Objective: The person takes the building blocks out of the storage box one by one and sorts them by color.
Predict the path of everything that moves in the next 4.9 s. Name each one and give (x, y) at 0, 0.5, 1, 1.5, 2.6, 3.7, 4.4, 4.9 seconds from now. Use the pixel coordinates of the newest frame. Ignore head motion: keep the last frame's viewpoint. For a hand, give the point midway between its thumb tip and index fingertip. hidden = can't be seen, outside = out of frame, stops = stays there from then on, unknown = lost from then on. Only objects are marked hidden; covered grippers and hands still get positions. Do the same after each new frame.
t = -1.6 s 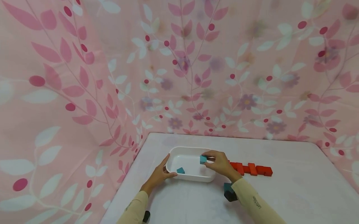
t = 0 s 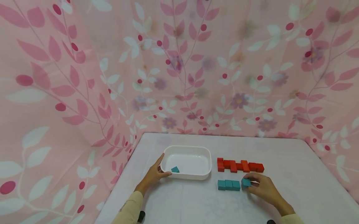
right hand: (245, 184) (243, 185) (242, 186) (240, 185) (194, 165) (176, 169) (174, 170) (173, 170)

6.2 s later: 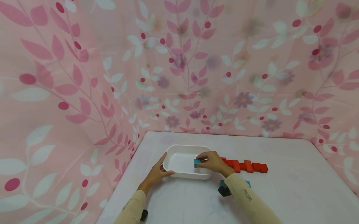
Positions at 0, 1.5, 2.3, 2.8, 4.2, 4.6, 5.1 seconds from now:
teal cube block: (197, 162) (245, 171) (256, 182) (254, 184) stops
right hand: (195, 163) (244, 173) (254, 183) (252, 185) (246, 185) (240, 185) (231, 184)

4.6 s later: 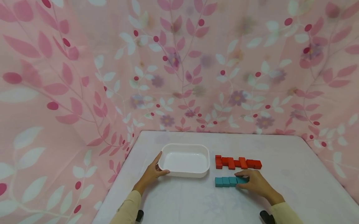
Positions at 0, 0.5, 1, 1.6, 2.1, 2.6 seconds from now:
right hand: (234, 182) (226, 182) (219, 183) (224, 182) (230, 184) unknown

